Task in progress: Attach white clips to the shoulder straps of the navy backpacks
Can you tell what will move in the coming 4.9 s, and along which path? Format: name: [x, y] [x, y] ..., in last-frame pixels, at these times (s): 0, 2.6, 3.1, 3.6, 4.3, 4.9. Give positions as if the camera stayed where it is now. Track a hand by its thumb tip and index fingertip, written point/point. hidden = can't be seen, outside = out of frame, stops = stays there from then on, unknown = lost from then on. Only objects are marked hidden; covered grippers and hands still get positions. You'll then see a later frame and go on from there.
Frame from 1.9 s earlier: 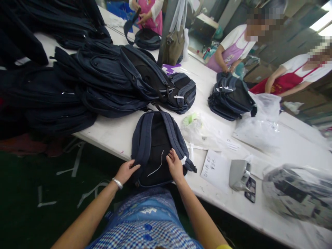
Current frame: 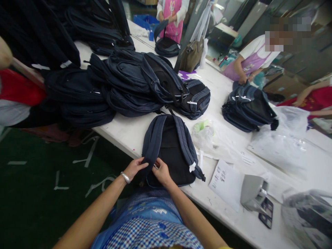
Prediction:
white plastic clip: [155, 166] hidden [148, 169] [147, 166] stops

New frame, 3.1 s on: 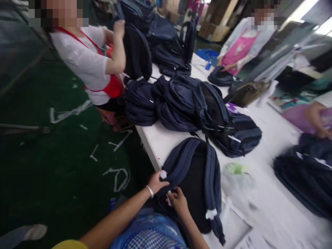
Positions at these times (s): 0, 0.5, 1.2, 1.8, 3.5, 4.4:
right hand: [169, 193]/[172, 190] [172, 190]/[170, 189] [170, 184]/[168, 185] [170, 182]/[168, 183] [168, 183]/[166, 185] [170, 187]/[168, 188]

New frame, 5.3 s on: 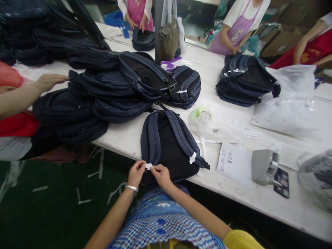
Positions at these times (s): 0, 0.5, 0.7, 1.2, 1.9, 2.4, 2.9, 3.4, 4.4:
right hand: [151, 168]/[149, 170] [154, 168]/[154, 169] [153, 171]/[156, 165] [151, 172]/[156, 167] [154, 162]/[154, 169] [154, 166]/[154, 167] [151, 167]/[151, 168] [145, 166]/[147, 172] [150, 167]/[150, 173]

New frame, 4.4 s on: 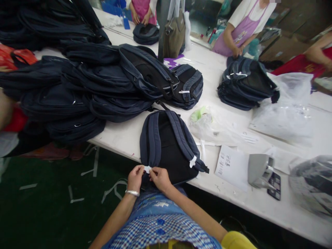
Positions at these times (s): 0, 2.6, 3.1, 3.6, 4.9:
navy backpack: [169, 147] [159, 151] [157, 128] [220, 83] [249, 79]
navy backpack: [187, 84] [187, 84] [187, 84] [187, 84] [206, 73]
white plastic clip: [147, 169] [146, 169] [176, 124] [203, 83] [228, 77]
left hand: [145, 166]/[145, 167] [149, 163]/[146, 152] unknown
right hand: [150, 170]/[149, 176] [193, 153]/[199, 147] [200, 149]/[201, 147] outside [219, 97]/[207, 98]

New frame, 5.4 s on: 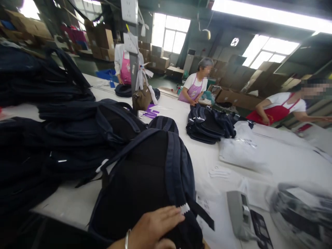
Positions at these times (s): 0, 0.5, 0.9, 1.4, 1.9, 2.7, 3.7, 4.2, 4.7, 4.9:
navy backpack: [148, 190] [115, 213] [119, 214] [117, 214] [117, 212] [117, 214] [127, 210] [128, 211] [126, 213] [125, 214]
white plastic clip: [183, 209] [136, 244] [136, 248] [150, 231] [151, 232] [152, 233] [166, 247] outside stops
left hand: [173, 243]/[185, 218] [128, 236]/[134, 231] outside/[136, 248] [135, 246]/[134, 246] [137, 236]/[139, 234] [144, 244]/[145, 237] [148, 243]/[145, 238] [154, 238]/[150, 232] [151, 230]/[146, 226] [149, 228]/[144, 225]

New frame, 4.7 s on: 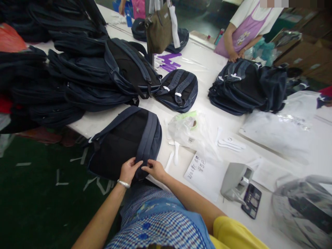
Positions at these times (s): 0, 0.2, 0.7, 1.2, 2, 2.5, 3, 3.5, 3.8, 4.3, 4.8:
white plastic clip: [169, 163] [169, 163] [169, 163] [169, 163] [169, 163] [167, 167] [167, 167] [173, 163] [172, 161] [170, 164] [158, 170]
left hand: [144, 161]/[142, 159] [142, 160]/[140, 158] [144, 162]/[142, 158] [141, 165]/[141, 161] [142, 173]/[141, 168] [147, 168]/[145, 165] stops
right hand: [143, 169]/[145, 168] [142, 170]/[143, 165] [141, 172]/[142, 167] [141, 172]/[142, 170] [141, 170]/[142, 172] [169, 161]/[168, 160] [170, 168]/[170, 166] [176, 162]/[174, 161] [179, 162]/[173, 159] [169, 163]/[169, 165] [162, 170]/[159, 166]

